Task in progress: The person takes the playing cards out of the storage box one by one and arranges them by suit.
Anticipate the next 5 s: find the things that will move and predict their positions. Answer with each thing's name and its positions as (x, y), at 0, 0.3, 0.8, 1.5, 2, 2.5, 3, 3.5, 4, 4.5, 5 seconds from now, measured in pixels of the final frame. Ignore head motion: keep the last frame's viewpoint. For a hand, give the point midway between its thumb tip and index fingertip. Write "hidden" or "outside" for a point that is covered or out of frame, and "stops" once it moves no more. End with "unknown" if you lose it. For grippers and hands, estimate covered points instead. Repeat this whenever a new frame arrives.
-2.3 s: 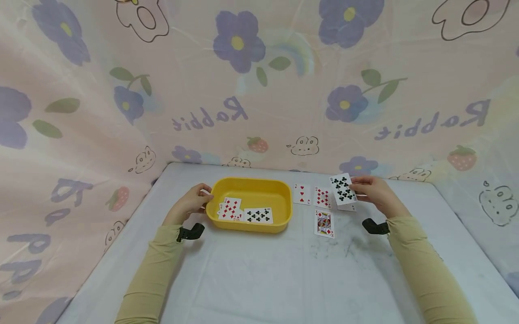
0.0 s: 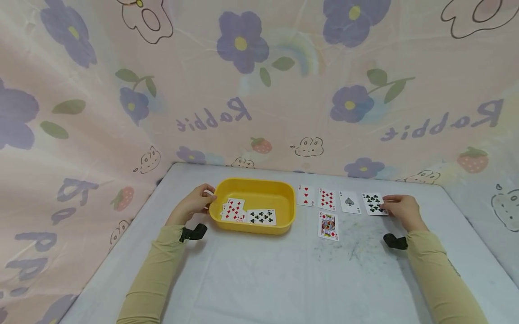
nine of clubs card: (261, 217) (261, 217) (261, 217) (261, 217) (261, 217) (261, 217) (261, 217) (261, 217) (260, 217) (268, 219) (269, 195)
right hand: (387, 204) (387, 204) (388, 202) (310, 166) (270, 188) (260, 204) (256, 212) (256, 215) (257, 216) (260, 214) (269, 183)

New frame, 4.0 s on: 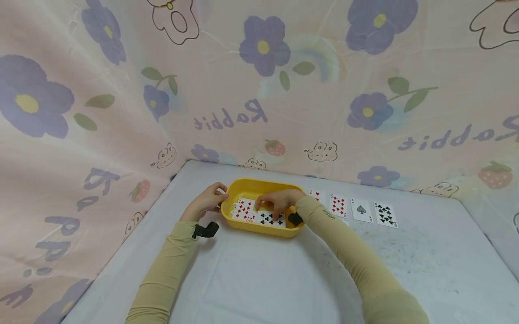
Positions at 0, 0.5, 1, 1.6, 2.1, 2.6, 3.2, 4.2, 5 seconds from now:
nine of clubs card: (271, 219) (278, 221) (281, 197) (329, 191) (372, 220) (394, 240) (396, 244) (391, 244) (395, 242)
right hand: (268, 217) (271, 215) (282, 185) (340, 179) (383, 207) (406, 230) (408, 235) (403, 239) (398, 222)

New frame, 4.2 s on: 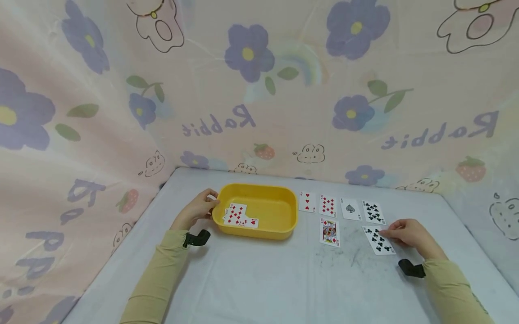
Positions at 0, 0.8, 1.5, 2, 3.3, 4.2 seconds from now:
right hand: (390, 235) (385, 218) (297, 188) (266, 194) (242, 199) (244, 211)

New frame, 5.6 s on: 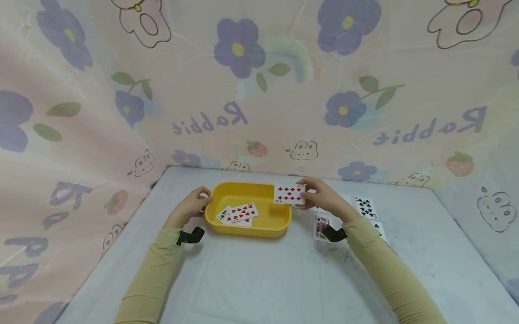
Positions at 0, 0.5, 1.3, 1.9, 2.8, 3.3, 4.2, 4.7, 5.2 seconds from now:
nine of diamonds card: (289, 193) (314, 206) (338, 244) (332, 263) (330, 264) (326, 267) stops
right hand: (300, 190) (326, 213) (350, 253) (344, 265) (343, 267) (340, 248) (254, 204) (245, 209) (247, 215)

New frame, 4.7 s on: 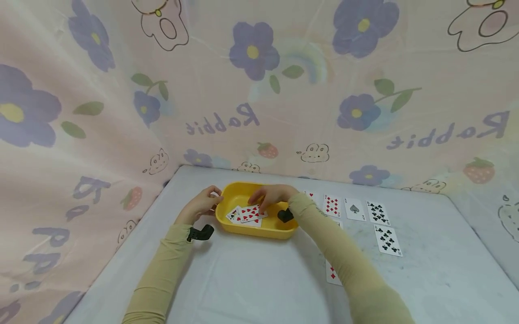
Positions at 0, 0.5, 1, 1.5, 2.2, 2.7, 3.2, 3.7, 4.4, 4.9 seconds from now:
nine of hearts card: (252, 213) (253, 216) (257, 219) (258, 219) (271, 194) (313, 200) (319, 224) (314, 226) (309, 230) (309, 230)
right hand: (255, 209) (256, 215) (258, 217) (259, 219) (279, 190) (326, 200) (329, 224) (324, 226) (325, 224) (301, 189)

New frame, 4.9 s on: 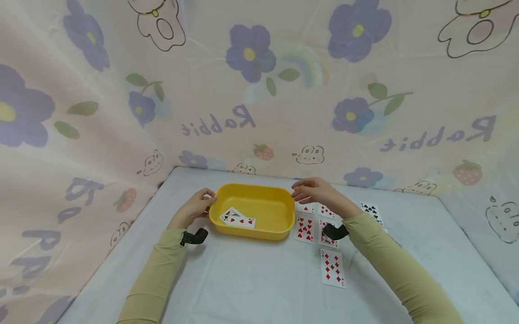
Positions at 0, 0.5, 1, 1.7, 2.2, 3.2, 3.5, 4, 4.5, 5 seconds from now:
six of hearts card: (242, 221) (242, 221) (242, 221) (238, 221) (238, 221) (254, 202) (272, 195) (302, 217) (310, 247) (308, 258)
right hand: (296, 190) (257, 203) (247, 217) (244, 223) (245, 222) (262, 199) (283, 195) (314, 220) (324, 249) (319, 257)

